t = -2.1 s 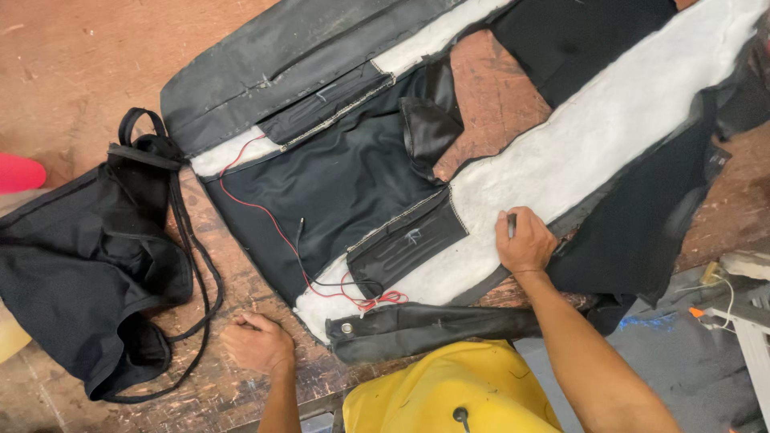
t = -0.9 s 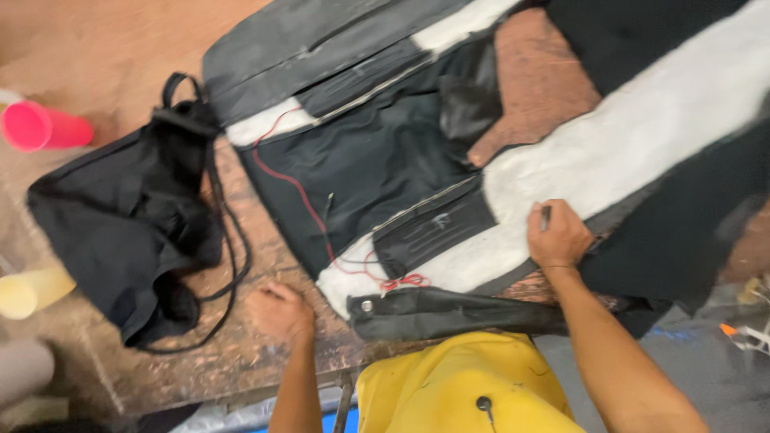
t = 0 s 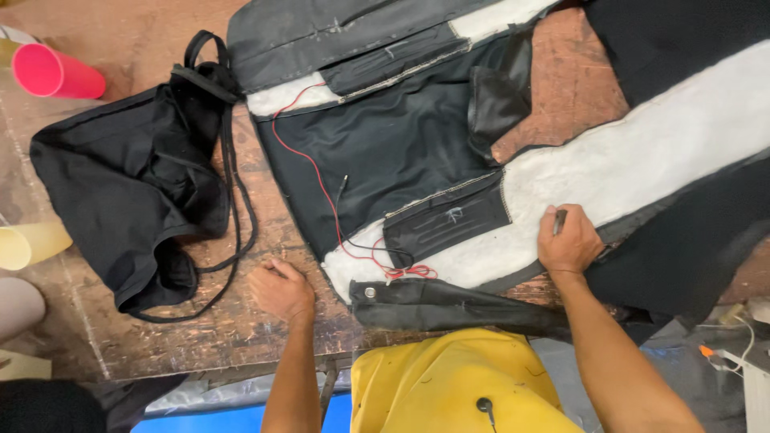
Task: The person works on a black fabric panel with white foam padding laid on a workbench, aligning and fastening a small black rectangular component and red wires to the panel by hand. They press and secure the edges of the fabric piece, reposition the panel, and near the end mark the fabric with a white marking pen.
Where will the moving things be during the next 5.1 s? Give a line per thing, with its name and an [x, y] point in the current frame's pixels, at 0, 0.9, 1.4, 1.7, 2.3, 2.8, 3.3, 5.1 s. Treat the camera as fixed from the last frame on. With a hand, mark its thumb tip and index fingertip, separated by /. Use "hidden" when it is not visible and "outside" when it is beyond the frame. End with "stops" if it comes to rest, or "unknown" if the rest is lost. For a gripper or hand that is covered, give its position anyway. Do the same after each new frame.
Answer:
left hand: [276, 259]/[271, 268] [277, 259]/[272, 266] [283, 256]/[282, 265] [317, 246]/[311, 245] [306, 250]/[309, 246] [307, 252]/[310, 246] [320, 253]/[310, 250] [309, 267]/[300, 259]

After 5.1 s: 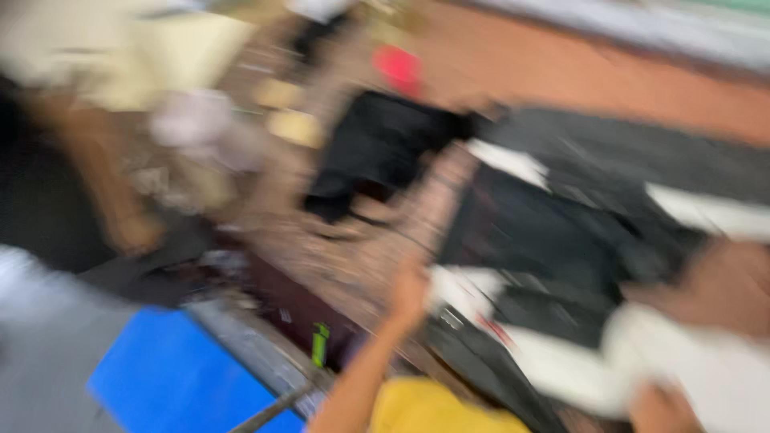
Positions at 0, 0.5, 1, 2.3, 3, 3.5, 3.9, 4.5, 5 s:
black seat cover with white foam padding: [608, 301] [608, 301] [619, 308] [629, 313] [636, 314] [633, 314] [634, 312] [631, 313] [636, 309]
flat metal cutter blade: hidden [653, 388] [645, 389] [605, 344] [609, 339] [607, 341] [607, 337] [603, 338] [610, 331]
left hand: [425, 267]/[421, 258] [567, 296]/[585, 292] [605, 303]/[614, 300] [609, 306]/[620, 304] [610, 306]/[624, 306] [610, 305]/[622, 303] [605, 302]/[620, 298] [602, 298]/[618, 296] [594, 290]/[611, 290]

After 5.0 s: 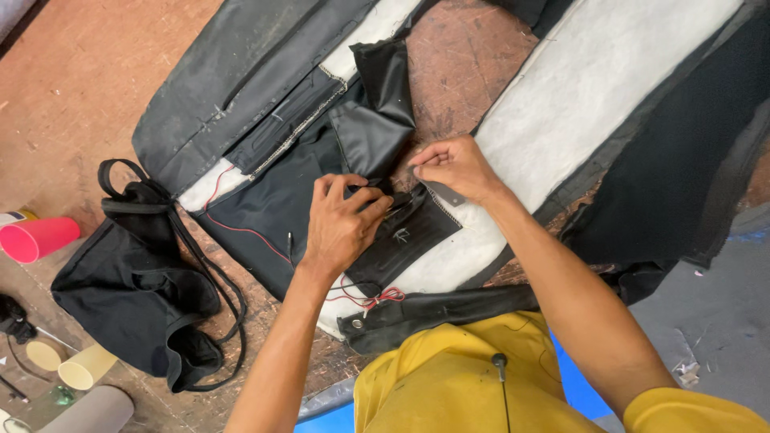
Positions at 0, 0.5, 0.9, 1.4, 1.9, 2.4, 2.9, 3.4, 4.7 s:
flat metal cutter blade: [443, 190] [466, 200] [493, 220] [496, 221] [438, 203] [442, 202] [440, 201] [439, 203] [434, 205]
left hand: [382, 212]/[389, 199] [406, 196]/[388, 200] [415, 206]/[399, 197] [409, 180]/[382, 186] [406, 186]/[381, 193] [405, 189]/[380, 200] [390, 193]/[366, 205] [389, 194]/[366, 207] [403, 193]/[371, 193]
right hand: [417, 173]/[413, 167] [454, 177]/[449, 166] [487, 199]/[485, 186] [487, 197]/[486, 184] [417, 177]/[414, 171] [422, 183]/[419, 179] [421, 183]/[417, 179] [418, 186]/[416, 182] [417, 176]/[414, 171]

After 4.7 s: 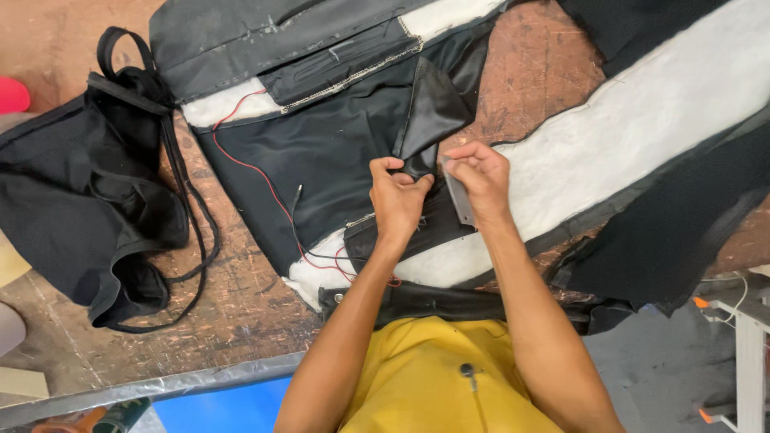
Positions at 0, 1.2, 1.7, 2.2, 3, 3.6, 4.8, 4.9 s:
flat metal cutter blade: [458, 196] [452, 205] [454, 205] [445, 203] [460, 189] [440, 205] [438, 201] [444, 200]
left hand: [429, 175]/[396, 166] [425, 176]/[394, 173] [414, 176]/[386, 174] [405, 180]/[382, 178] [413, 182]/[382, 167] [409, 179]/[379, 172] [398, 176]/[365, 162] [410, 179]/[372, 161]
right hand: [450, 163]/[449, 157] [439, 178]/[440, 173] [440, 178]/[438, 173] [434, 177]/[433, 172] [451, 161]/[448, 156] [430, 177]/[430, 173] [430, 172]/[428, 167] [437, 172]/[436, 166]

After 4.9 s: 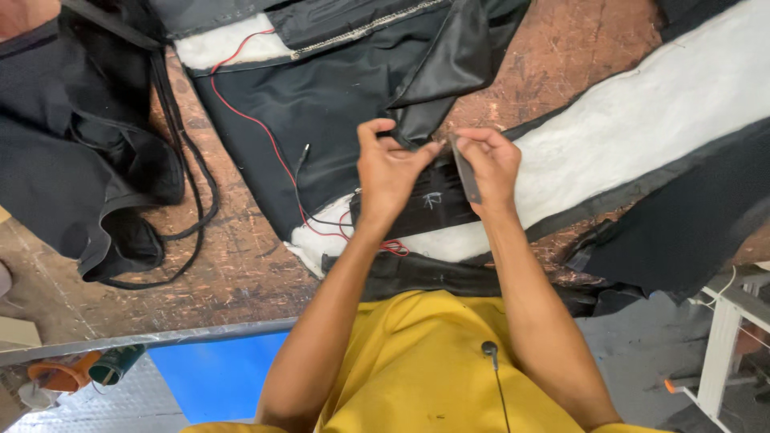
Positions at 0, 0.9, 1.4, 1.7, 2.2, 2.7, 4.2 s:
flat metal cutter blade: [464, 171] [446, 183] [443, 180] [442, 184] [439, 182] [440, 178] [432, 185]
left hand: [431, 145]/[390, 122] [426, 148]/[392, 134] [421, 152]/[387, 138] [415, 149]/[381, 138] [405, 147]/[369, 134] [400, 150]/[364, 137] [400, 159]/[396, 169]
right hand: [461, 139]/[459, 133] [439, 147]/[440, 143] [435, 148]/[434, 143] [432, 151]/[431, 145] [428, 151]/[427, 145] [432, 145]/[430, 139] [425, 154]/[426, 149]

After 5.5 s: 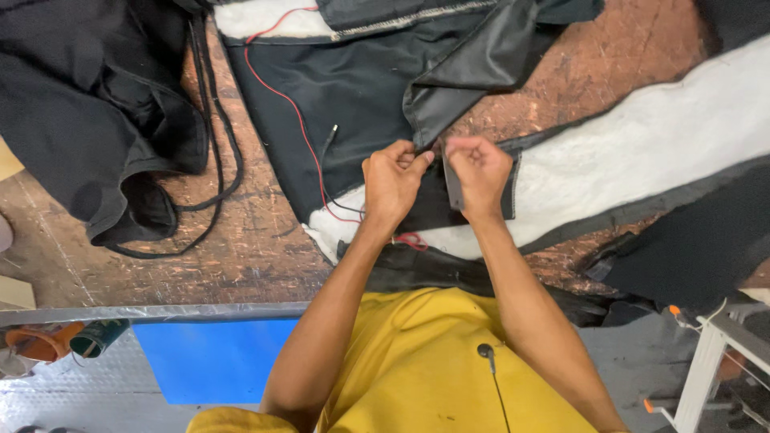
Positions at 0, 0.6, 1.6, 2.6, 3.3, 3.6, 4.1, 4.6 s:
flat metal cutter blade: [452, 180] [447, 187] [445, 182] [466, 181] [436, 190] [439, 191] [436, 189] [436, 180]
left hand: [429, 153]/[417, 153] [427, 157]/[417, 161] [418, 156]/[411, 153] [425, 158]/[404, 150] [413, 155]/[406, 157] [413, 156]/[406, 158] [404, 155]/[393, 156] [389, 152]/[383, 152]
right hand: [452, 147]/[451, 141] [443, 152]/[444, 148] [440, 150]/[439, 147] [460, 148]/[458, 142] [431, 158]/[431, 154] [429, 159]/[430, 155] [426, 156]/[425, 151] [427, 148]/[426, 144]

